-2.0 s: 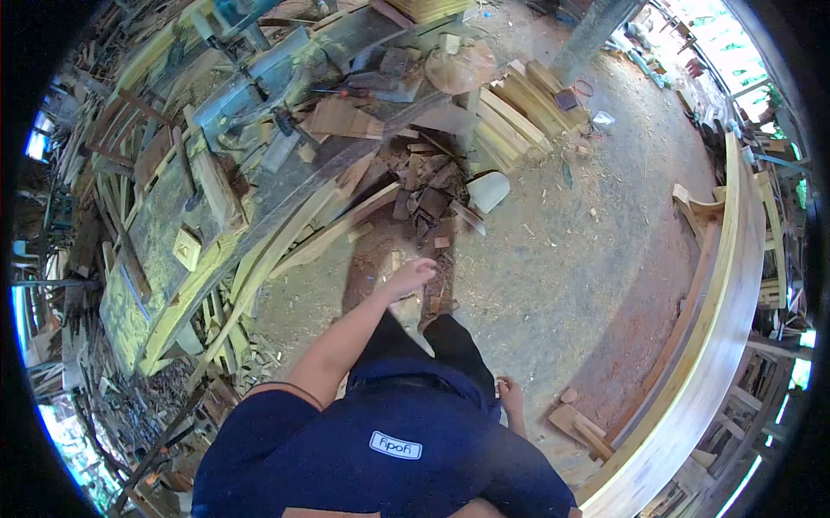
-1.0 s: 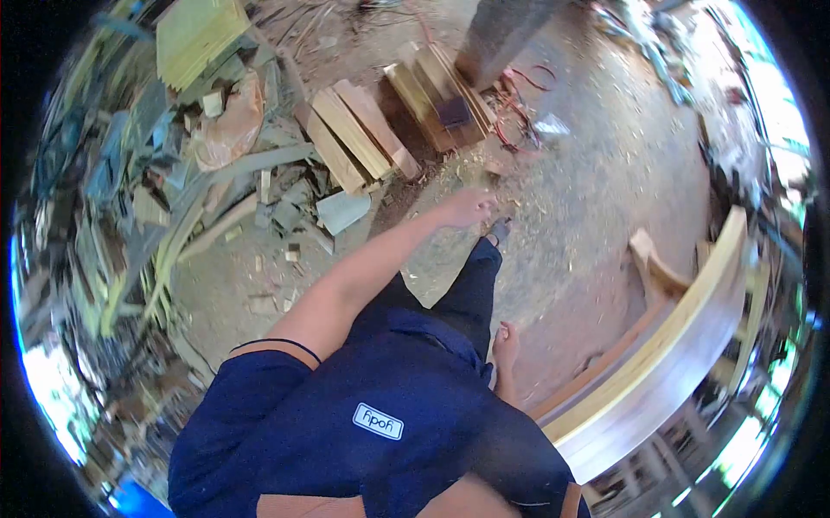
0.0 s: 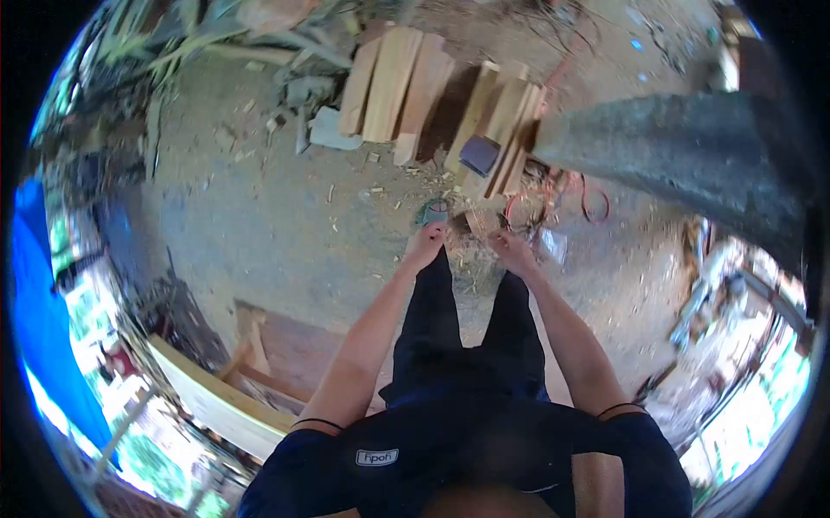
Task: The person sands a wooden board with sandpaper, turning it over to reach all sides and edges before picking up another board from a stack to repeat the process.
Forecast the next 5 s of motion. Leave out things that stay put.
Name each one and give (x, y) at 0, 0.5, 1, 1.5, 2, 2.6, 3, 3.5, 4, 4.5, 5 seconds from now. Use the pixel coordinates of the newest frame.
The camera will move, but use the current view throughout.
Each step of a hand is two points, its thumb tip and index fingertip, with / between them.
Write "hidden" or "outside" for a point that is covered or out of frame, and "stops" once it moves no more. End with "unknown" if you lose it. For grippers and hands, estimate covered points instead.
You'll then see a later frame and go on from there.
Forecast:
dark purple folded sandpaper: (479, 155) (479, 155) (474, 153) (473, 152) (477, 156) (482, 150) (479, 173) (474, 188) (469, 196) (463, 161) (472, 137)
curved tan board with knots: (499, 127) (499, 127) (499, 127) (493, 128) (482, 148) (486, 144) (483, 145) (485, 147) (475, 174) (470, 187) (468, 197)
left hand: (441, 235)/(443, 228) (473, 246)/(467, 230) (487, 192)/(462, 175) (490, 190)/(464, 175) (482, 207)/(455, 192) (473, 198)/(471, 192) (474, 196)/(468, 189) (486, 208)/(459, 194) (474, 229)/(453, 216) (463, 228)/(458, 216) (458, 241)/(449, 228)
right hand: (490, 242)/(491, 237) (474, 177)/(470, 151) (476, 167)/(473, 148) (485, 161)/(477, 151) (490, 164)/(480, 154) (496, 161)/(486, 150) (492, 183)/(482, 173) (489, 187)/(481, 182) (481, 189)/(477, 186) (478, 170)/(473, 166) (481, 153)/(476, 142)

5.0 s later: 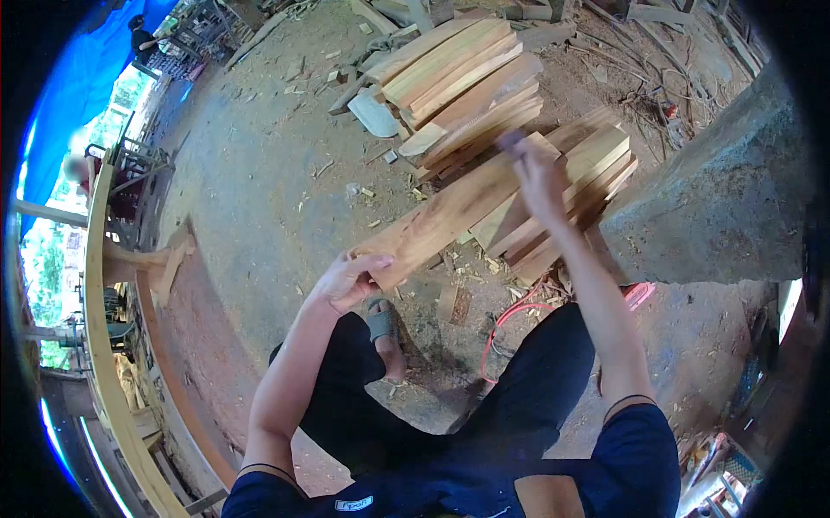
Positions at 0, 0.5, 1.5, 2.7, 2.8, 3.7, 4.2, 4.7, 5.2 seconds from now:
dark purple folded sandpaper: (514, 142) (530, 129) (555, 129) (420, 194) (406, 214) (402, 211) (311, 254) (355, 240) (326, 257)
curved tan board with knots: (454, 211) (455, 202) (466, 200) (447, 205) (452, 203) (349, 239) (372, 243) (373, 248) (377, 250)
left hand: (388, 262)/(394, 243) (377, 243)/(384, 236) (399, 265)/(393, 218) (373, 249)/(392, 240) (372, 249)/(396, 241) (302, 265)/(299, 245) (289, 260)/(304, 255) (308, 271)/(315, 265) (321, 282)/(315, 260)
right hand: (514, 167)/(514, 147) (523, 144)/(524, 136) (533, 155)/(532, 138) (439, 204)/(437, 186) (425, 223)/(421, 202) (401, 220)/(409, 210) (330, 264)/(327, 253) (364, 254)/(363, 242) (343, 267)/(337, 251)

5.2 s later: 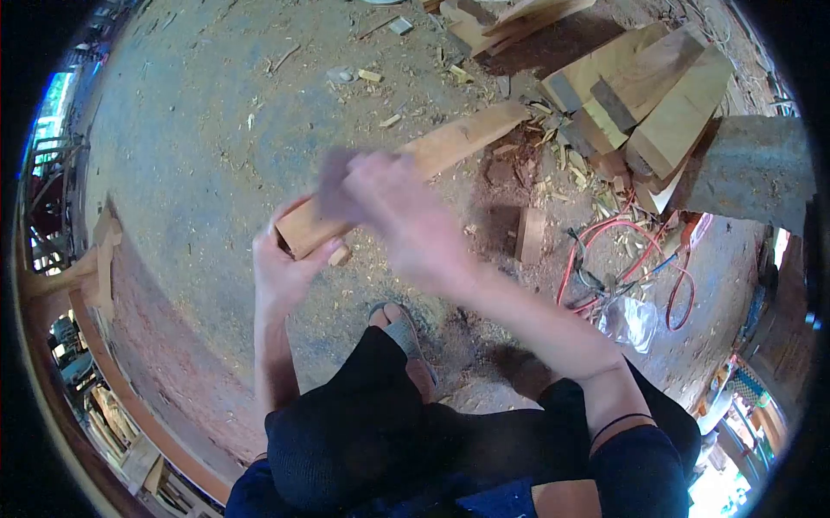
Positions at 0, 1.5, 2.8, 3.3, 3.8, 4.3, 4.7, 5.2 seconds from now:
dark purple folded sandpaper: (348, 184) (635, 372) (676, 196) (634, 337) (481, 409) (505, 390) (559, 303) (532, 329)
curved tan board with knots: (409, 163) (556, 311) (531, 397) stops
curved yellowish board: (681, 111) (681, 111) (684, 99) (693, 211) (526, 315) (523, 335) (516, 333) (504, 313)
left hand: (336, 241)/(312, 197) (595, 260)/(586, 247) (738, 75)/(728, 75) (759, 81)/(748, 93) (588, 264)/(571, 264) (606, 288)/(579, 290) (605, 259)/(566, 269) (539, 258)/(533, 253)
right hand: (391, 200)/(374, 165) (639, 386)/(628, 375) (685, 230)/(666, 206) (617, 348)/(619, 344) (477, 412)/(481, 411) (486, 376)/(506, 381) (513, 322)/(543, 327) (497, 337)/(528, 342)

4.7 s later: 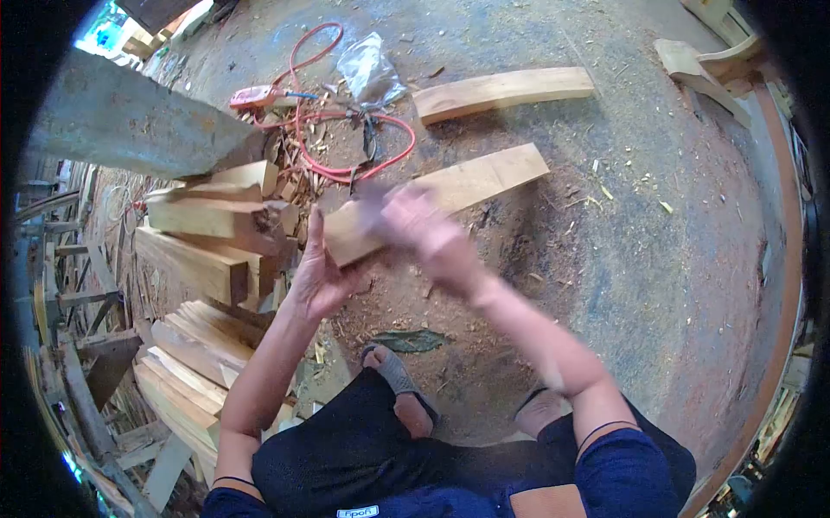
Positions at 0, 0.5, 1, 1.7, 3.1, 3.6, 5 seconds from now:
dark purple folded sandpaper: (379, 207) (425, 191) (524, 140) (550, 156) (483, 176) (567, 147) (452, 229)
curved yellowish board: (444, 194) (437, 216) (439, 211) (451, 216) (450, 209) (458, 200) (495, 100)
left hand: (315, 213)/(358, 214) (364, 255)/(373, 245) (380, 267)/(380, 221) (364, 241)/(384, 244) (344, 214)/(378, 222) (376, 234)/(375, 211) (402, 109)/(412, 114)
right hand: (428, 224)/(408, 198) (458, 211)/(438, 185) (535, 160)/(531, 136) (547, 175)/(538, 156) (495, 203)/(492, 176) (568, 169)/(564, 140) (476, 246)/(461, 219)

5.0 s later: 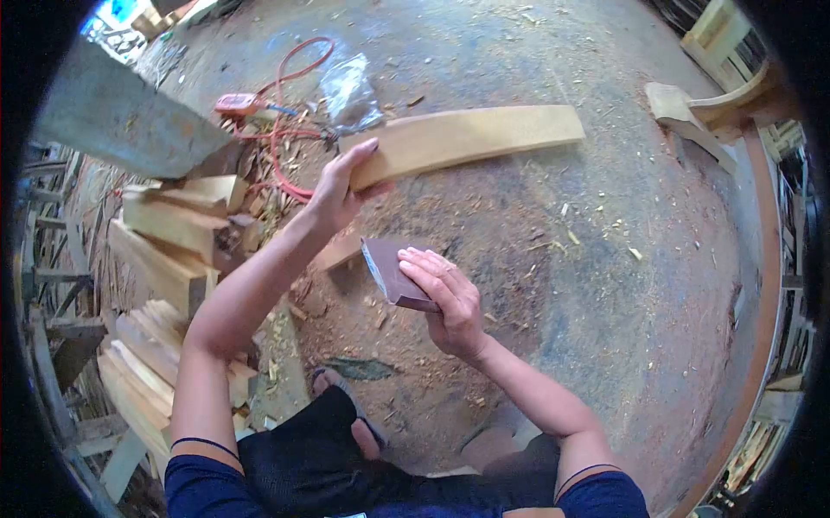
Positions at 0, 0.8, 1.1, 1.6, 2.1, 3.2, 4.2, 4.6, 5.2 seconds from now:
dark purple folded sandpaper: (397, 273) (417, 245) (379, 254) (342, 275) (184, 336) (494, 214) (357, 254) (530, 202) (584, 174)
curved yellowish board: (467, 137) (479, 122) stops
curved reddish-brown board: (158, 268) (158, 268) (158, 268) (158, 268) (165, 271) (301, 221) (430, 220) stops
left hand: (366, 143)/(378, 146) (587, 452)/(612, 497) outside (221, 434)/(271, 431) (104, 230)/(105, 228) (129, 254)/(139, 240) (297, 207)/(338, 215) (320, 224)/(332, 225) (337, 253)/(335, 217)
right hand: (420, 291)/(406, 264) (431, 263)/(423, 243) (391, 266)/(382, 249) (361, 295)/(349, 282) (209, 344)/(189, 325) (509, 232)/(503, 225) (377, 273)/(355, 248) (521, 220)/(521, 206) (578, 189)/(579, 185)

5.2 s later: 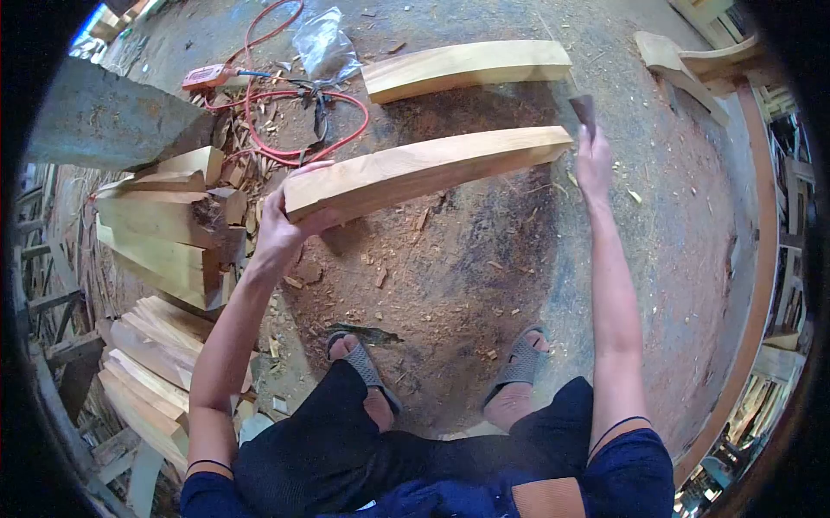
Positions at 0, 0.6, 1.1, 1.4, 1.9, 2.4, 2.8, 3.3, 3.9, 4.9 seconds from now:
dark purple folded sandpaper: (584, 114) (498, 140) (348, 227) (562, 142) (414, 166) (550, 152) (490, 152) (491, 132) (547, 134) (476, 130)
curved reddish-brown board: (428, 166) (411, 185) (429, 188) (419, 195) (450, 179) (412, 199) (422, 208) (405, 195) (366, 215) (414, 175)
left hand: (329, 208)/(323, 170) (328, 223)/(331, 189) (304, 197)/(334, 197) (318, 206)/(332, 206) (291, 175)/(320, 170) (299, 176)/(332, 184) (314, 212)/(332, 201) (319, 227)/(316, 176) (326, 233)/(321, 189) (298, 207)/(311, 205)
right hand: (579, 129)/(579, 125) (504, 169)/(491, 144) (379, 240)/(359, 209) (563, 157)/(568, 138) (433, 192)/(429, 158) (537, 168)/(543, 152) (497, 185)/(489, 152) (501, 155)/(491, 130) (543, 150)/(543, 135) (497, 162)/(485, 136)

